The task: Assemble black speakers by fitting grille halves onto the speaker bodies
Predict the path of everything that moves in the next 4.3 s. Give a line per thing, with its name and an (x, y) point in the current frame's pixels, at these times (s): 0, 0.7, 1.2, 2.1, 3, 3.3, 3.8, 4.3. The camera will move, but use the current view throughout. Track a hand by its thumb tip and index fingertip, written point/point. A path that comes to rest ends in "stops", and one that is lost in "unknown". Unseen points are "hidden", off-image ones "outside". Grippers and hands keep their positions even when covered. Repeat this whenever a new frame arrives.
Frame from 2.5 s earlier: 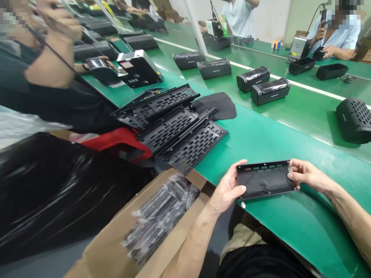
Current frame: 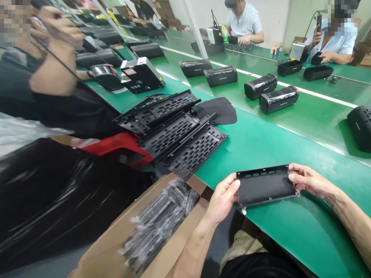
black perforated grille half: (267, 185) (267, 187) (268, 189) (252, 194) (255, 188) (261, 193) (262, 190) (262, 180)
black mesh fabric sheet: (266, 188) (266, 189) (267, 190) (252, 196) (256, 188) (263, 190) hidden hidden
black speaker body: (279, 99) (279, 99) (279, 99) (279, 99) (309, 140) (277, 184) (263, 187) (264, 173)
left hand: (242, 181)/(246, 176) (242, 185)/(244, 181) (243, 187)/(245, 180) (241, 173)/(264, 186) (232, 185)/(255, 169) (254, 196)/(266, 163) (255, 189)/(264, 154) (257, 178)/(259, 149)
right hand: (289, 178)/(288, 175) (285, 174)/(290, 176) (285, 172)/(289, 176) (283, 103)/(286, 111) (328, 139)/(306, 123) (289, 180)/(282, 137) (279, 185)/(269, 146) (280, 184)/(275, 140)

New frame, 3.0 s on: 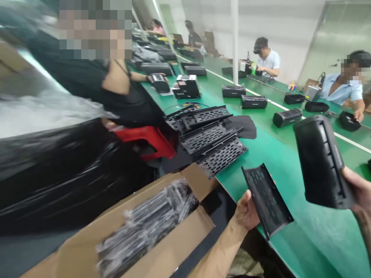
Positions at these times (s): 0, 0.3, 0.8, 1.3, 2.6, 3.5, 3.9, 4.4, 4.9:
black perforated grille half: (267, 199) (270, 214) (267, 211) (273, 198) (328, 188) (319, 169) (329, 167) (324, 170) (314, 169)
black mesh fabric sheet: (268, 199) (277, 201) hidden hidden hidden hidden hidden hidden hidden
black speaker body: (322, 162) (296, 192) (281, 195) (283, 184) (328, 172) (309, 179) (320, 177) (344, 183) (309, 177)
left hand: (248, 191)/(268, 182) (271, 202)/(280, 177) (272, 197)/(278, 170) (273, 187)/(273, 165) (279, 186)/(270, 158) (262, 185)/(255, 156) (260, 185)/(254, 154) (266, 202)/(259, 156) (261, 176)/(256, 154)
right hand: (336, 166)/(317, 151) (302, 194)/(298, 157) (292, 199)/(285, 163) (292, 199)/(291, 159) (299, 195)/(307, 161) (306, 204)/(309, 168) (312, 202)/(312, 167) (333, 214)/(333, 169) (305, 195)/(306, 167)

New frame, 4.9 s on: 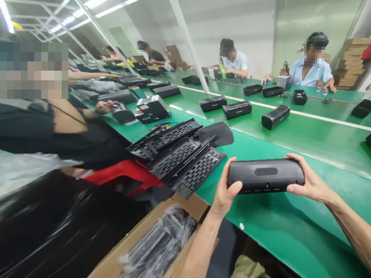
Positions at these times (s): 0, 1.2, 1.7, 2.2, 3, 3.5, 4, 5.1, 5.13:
black perforated grille half: (265, 166) (295, 157) hidden hidden (333, 134) stops
black speaker body: (265, 175) (295, 160) hidden hidden (335, 138) stops
black perforated grille half: (199, 171) (199, 171) (201, 173) (270, 191) (268, 199) (268, 199) (270, 197) (274, 207) (274, 207)
black mesh fabric sheet: hidden hidden hidden hidden (261, 148) (271, 191) (271, 198) (273, 209) (274, 209)
left hand: (239, 181)/(234, 159) (258, 175)/(248, 158) (201, 185)/(207, 184) (269, 205)/(265, 206) (247, 190)/(245, 178) (254, 179)/(255, 180) (250, 186)/(248, 186) (253, 200)/(252, 192) (253, 200)/(252, 192)
right hand: (286, 187)/(286, 157) (314, 160)/(311, 155) unknown

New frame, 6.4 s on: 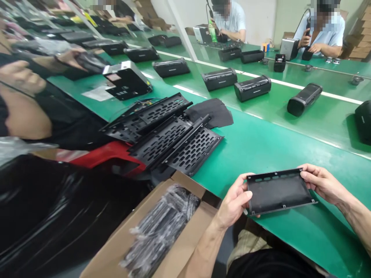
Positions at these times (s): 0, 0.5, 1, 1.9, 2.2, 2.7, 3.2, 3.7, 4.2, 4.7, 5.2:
black perforated grille half: (280, 192) (264, 203) (239, 194) (251, 186) (252, 189) (254, 189) (255, 179) (268, 179) (288, 168) (269, 156) (273, 155)
black mesh fabric sheet: (279, 194) (264, 204) (239, 195) (257, 181) hidden hidden hidden hidden hidden hidden hidden
black speaker body: (304, 100) (304, 100) (308, 100) (269, 179) (255, 187) (257, 184) (256, 171) (268, 170) (289, 151) (269, 169) (274, 169)
left hand: (253, 188)/(255, 176) (258, 171)/(286, 194) (218, 177)/(253, 171) (240, 177)/(263, 162) (245, 181)/(263, 160) (244, 175)/(263, 159) (247, 166)/(253, 148) (245, 177)/(233, 131) (244, 165)/(263, 154) (262, 179)/(247, 143) (248, 181)/(238, 147)
right hand: (301, 174)/(299, 174) (281, 144)/(282, 144) (310, 89)/(306, 97) (288, 174)/(282, 134) (277, 185)/(268, 144) (280, 180)/(273, 144) (282, 176)/(278, 137) (295, 186)/(302, 150) (295, 194)/(302, 134) (293, 173)/(272, 151) (302, 187)/(303, 145)

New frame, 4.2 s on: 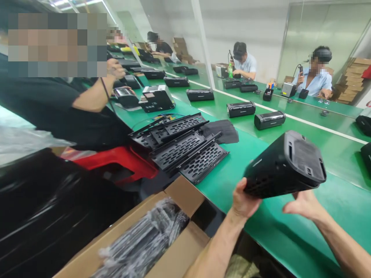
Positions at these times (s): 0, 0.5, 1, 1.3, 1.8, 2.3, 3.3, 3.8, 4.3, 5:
black perforated grille half: (283, 182) (267, 173) (271, 171) (270, 171) (272, 173) (275, 178) (304, 143) hidden hidden hidden
black speaker body: (284, 166) (268, 182) (272, 180) (271, 181) (272, 183) (273, 190) (302, 144) hidden hidden hidden
black perforated grille half: (203, 162) (203, 162) (203, 162) (203, 162) (203, 162) (203, 162) (203, 162) (203, 162) (204, 169) (248, 198)
left hand: (246, 178)/(263, 171) (260, 193)/(249, 161) (248, 193)/(242, 163) (247, 190)/(241, 162) (247, 189)/(243, 162) (253, 194)/(247, 167) (240, 180)/(238, 169) (178, 182)/(175, 183) (185, 177)/(177, 193) (229, 200)/(219, 219)
right hand: (288, 206)/(295, 155) (289, 193)/(270, 169) (296, 202)/(297, 165) (296, 201)/(295, 165) (296, 192)/(294, 168) (295, 199)/(298, 175) (318, 148)/(319, 150) unknown

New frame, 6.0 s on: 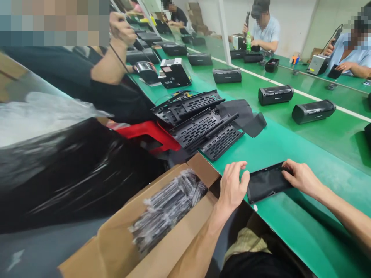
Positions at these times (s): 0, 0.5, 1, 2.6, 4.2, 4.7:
black perforated grille half: (271, 183) (269, 185) (272, 180) (272, 180) (260, 185) (254, 186)
black mesh fabric sheet: (270, 182) (269, 184) (272, 182) (272, 182) (261, 185) (254, 185)
black speaker body: (313, 111) (313, 111) (313, 111) (313, 111) hidden (349, 147)
left hand: (245, 172)/(248, 166) (250, 175)/(247, 178) (256, 178)/(253, 169) (251, 181)/(251, 170) (247, 183)/(262, 176) (241, 180)/(259, 168)
right hand: (284, 173)/(284, 172) (284, 166)/(285, 169) (288, 168)/(289, 170) (292, 168)/(293, 171) unknown

